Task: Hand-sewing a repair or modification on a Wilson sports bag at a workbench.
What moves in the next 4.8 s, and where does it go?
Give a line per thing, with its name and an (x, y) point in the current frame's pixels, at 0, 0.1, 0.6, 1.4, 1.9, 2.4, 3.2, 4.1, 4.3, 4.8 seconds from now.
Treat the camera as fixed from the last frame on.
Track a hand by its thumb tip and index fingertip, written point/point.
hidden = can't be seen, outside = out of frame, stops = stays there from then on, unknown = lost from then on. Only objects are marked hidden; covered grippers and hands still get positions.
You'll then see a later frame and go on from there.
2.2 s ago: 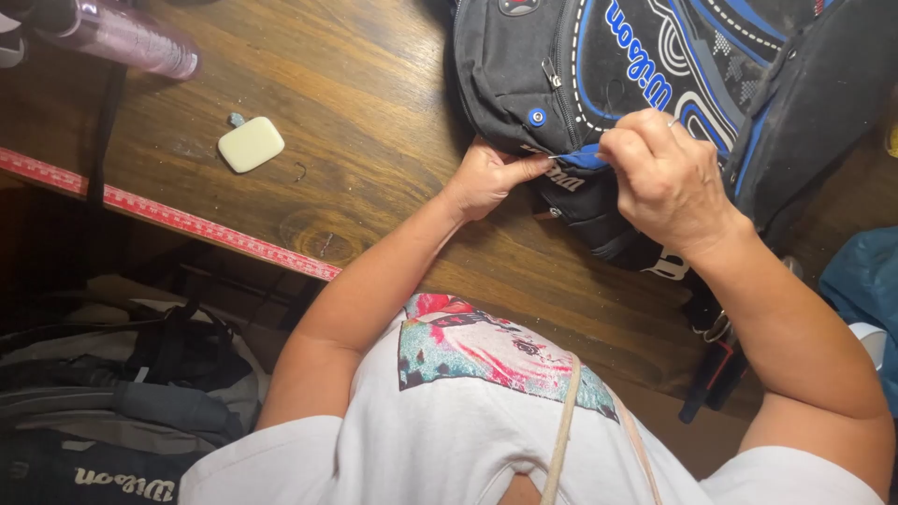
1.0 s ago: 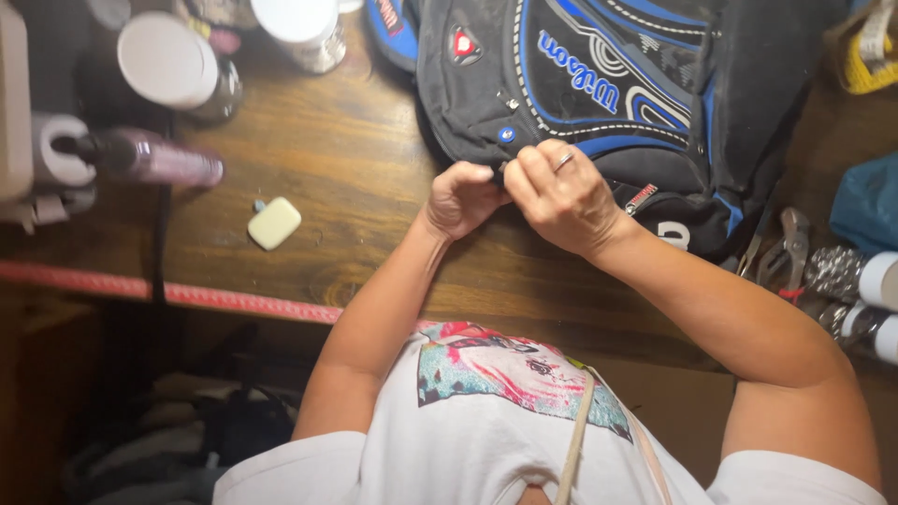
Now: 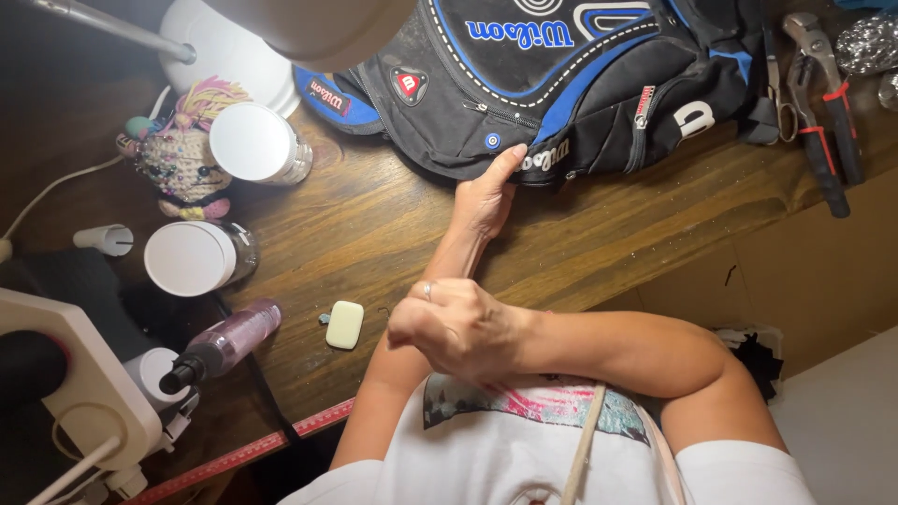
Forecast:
black and blue Wilson backpack: (554, 67) (555, 68) (555, 70) (556, 61) (550, 58) (556, 57) (554, 51) (550, 49) (549, 48) (543, 44)
sewing needle with thread: hidden hidden hidden (529, 111) (522, 107) (515, 138) stops
left hand: (528, 145)/(517, 125) (529, 148)/(520, 131) (529, 161)/(525, 152) (518, 144)/(501, 132) (508, 152)/(490, 134) (493, 145)/(478, 130) stops
right hand: (403, 330)/(387, 329) (383, 330)/(370, 328) (505, 262)/(500, 274) (531, 105)/(545, 111) (524, 99)/(530, 100) (536, 113)/(523, 124) (544, 109)/(522, 126) (533, 109)/(526, 130) (534, 105)/(522, 126) (519, 120)/(514, 116)

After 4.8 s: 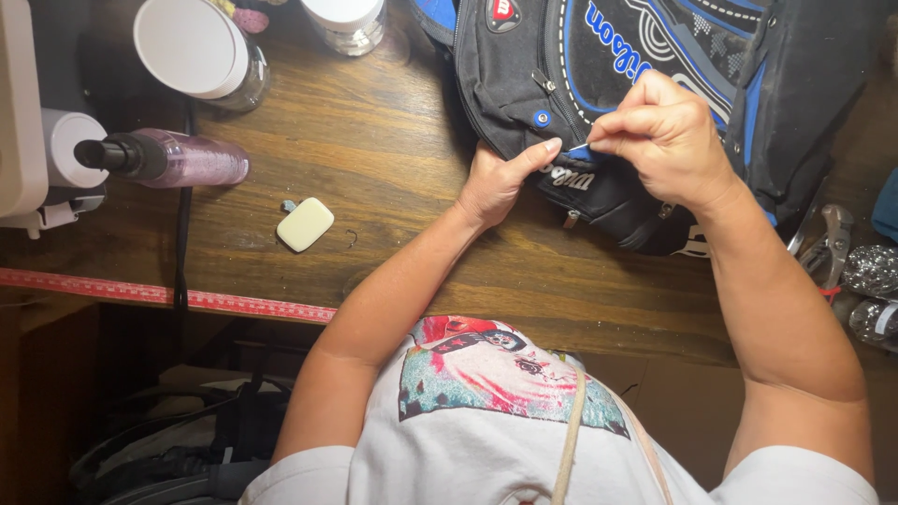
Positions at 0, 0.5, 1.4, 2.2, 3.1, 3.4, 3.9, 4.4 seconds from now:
black and blue Wilson backpack: (662, 81) (654, 83) (652, 88) (649, 90) (665, 99) (663, 112) (645, 116) (644, 115)
sewing needle with thread: (578, 147) (582, 145) (573, 151) (575, 150) (569, 171) (563, 181) hidden hidden
left hand: (557, 143)/(554, 121) (557, 138)/(555, 113) (560, 142)/(559, 115) (555, 150)/(558, 122) (562, 166)/(579, 139) (558, 164)/(568, 138) (574, 143)/(572, 125) (578, 155)/(576, 135)
right hand: (590, 139)/(590, 131) (592, 135)/(595, 128) (582, 144)/(584, 134) (584, 142)/(583, 130) (613, 137)/(595, 149) (583, 176)/(574, 172) (443, 263)/(439, 252) (347, 233)/(354, 220)

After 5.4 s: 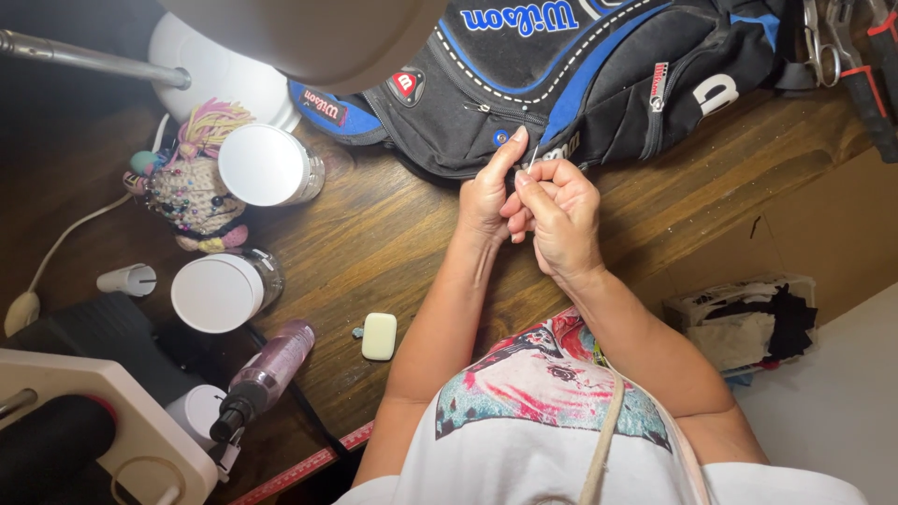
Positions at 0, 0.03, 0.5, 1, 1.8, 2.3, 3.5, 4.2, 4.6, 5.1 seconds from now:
left hand: (522, 140)/(523, 176) (521, 140)/(523, 177) (523, 144)/(521, 184) (524, 142)/(527, 172) (522, 144)/(526, 157) stops

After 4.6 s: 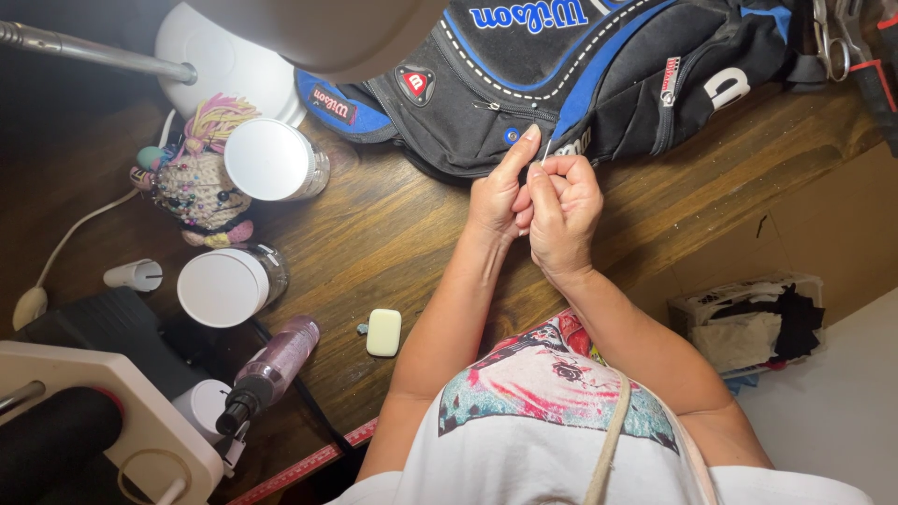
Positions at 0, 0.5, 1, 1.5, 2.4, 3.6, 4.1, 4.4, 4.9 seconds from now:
left hand: (532, 130)/(537, 155) (531, 128)/(537, 155) (530, 131)/(534, 160) (544, 133)/(548, 163) (540, 134)/(550, 141) (540, 127)/(545, 167) stops
right hand: (535, 169)/(536, 170) (534, 170)/(536, 173) (539, 165)/(538, 169) (555, 162)/(553, 166) (545, 175)/(557, 177) (538, 175)/(530, 183) (543, 173)/(533, 184) (543, 170)/(534, 183) (548, 168)/(537, 180)

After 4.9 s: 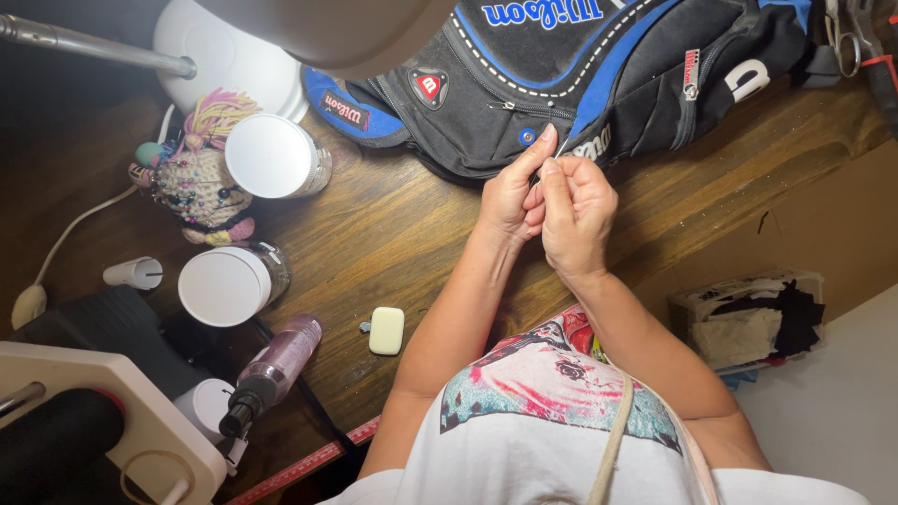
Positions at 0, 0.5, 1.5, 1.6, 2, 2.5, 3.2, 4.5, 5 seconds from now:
left hand: (548, 120)/(544, 166) (550, 124)/(542, 172) (549, 125)/(560, 126) (550, 130)/(561, 128) (551, 137)/(560, 134) (548, 131)/(558, 127) (553, 134)/(557, 125) (557, 133)/(556, 120) (558, 130)/(553, 114)
right hand: (552, 164)/(540, 177) (563, 163)/(553, 170) (561, 171)/(561, 187) (564, 169)/(564, 187) (566, 161)/(562, 181) (555, 176)/(564, 198) (566, 167)/(581, 198) stops

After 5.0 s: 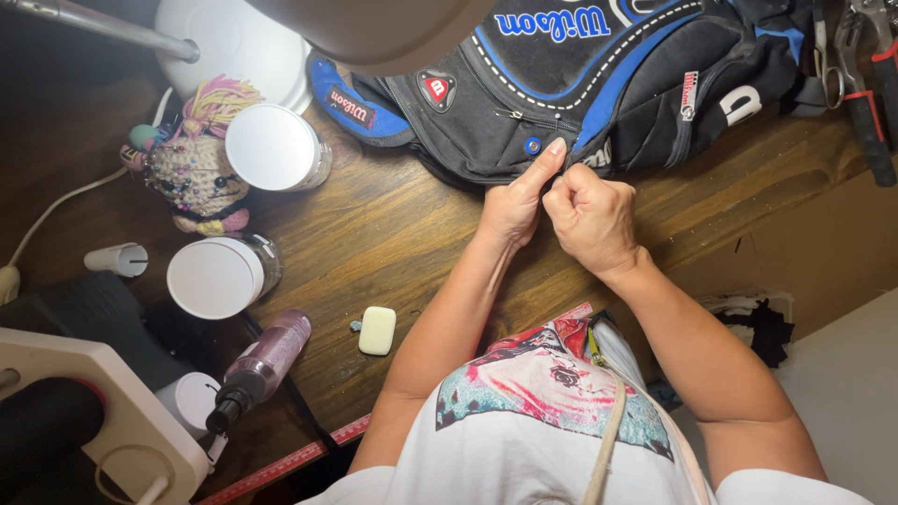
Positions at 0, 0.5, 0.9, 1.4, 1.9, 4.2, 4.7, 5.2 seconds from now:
sewing needle with thread: (567, 161) (563, 166) (567, 148) (572, 125) hidden hidden hidden outside
left hand: (559, 140)/(555, 124) (559, 135)/(561, 119) (562, 154)/(559, 132) (567, 149)/(559, 124) (560, 146)/(551, 123) (569, 159)/(549, 137) (565, 149)/(550, 132) (564, 169)/(548, 148)
right hand: (562, 177)/(574, 206) (566, 171)/(582, 202) (570, 161)/(577, 196) (576, 131)/(585, 116) (596, 120)/(600, 108) unknown

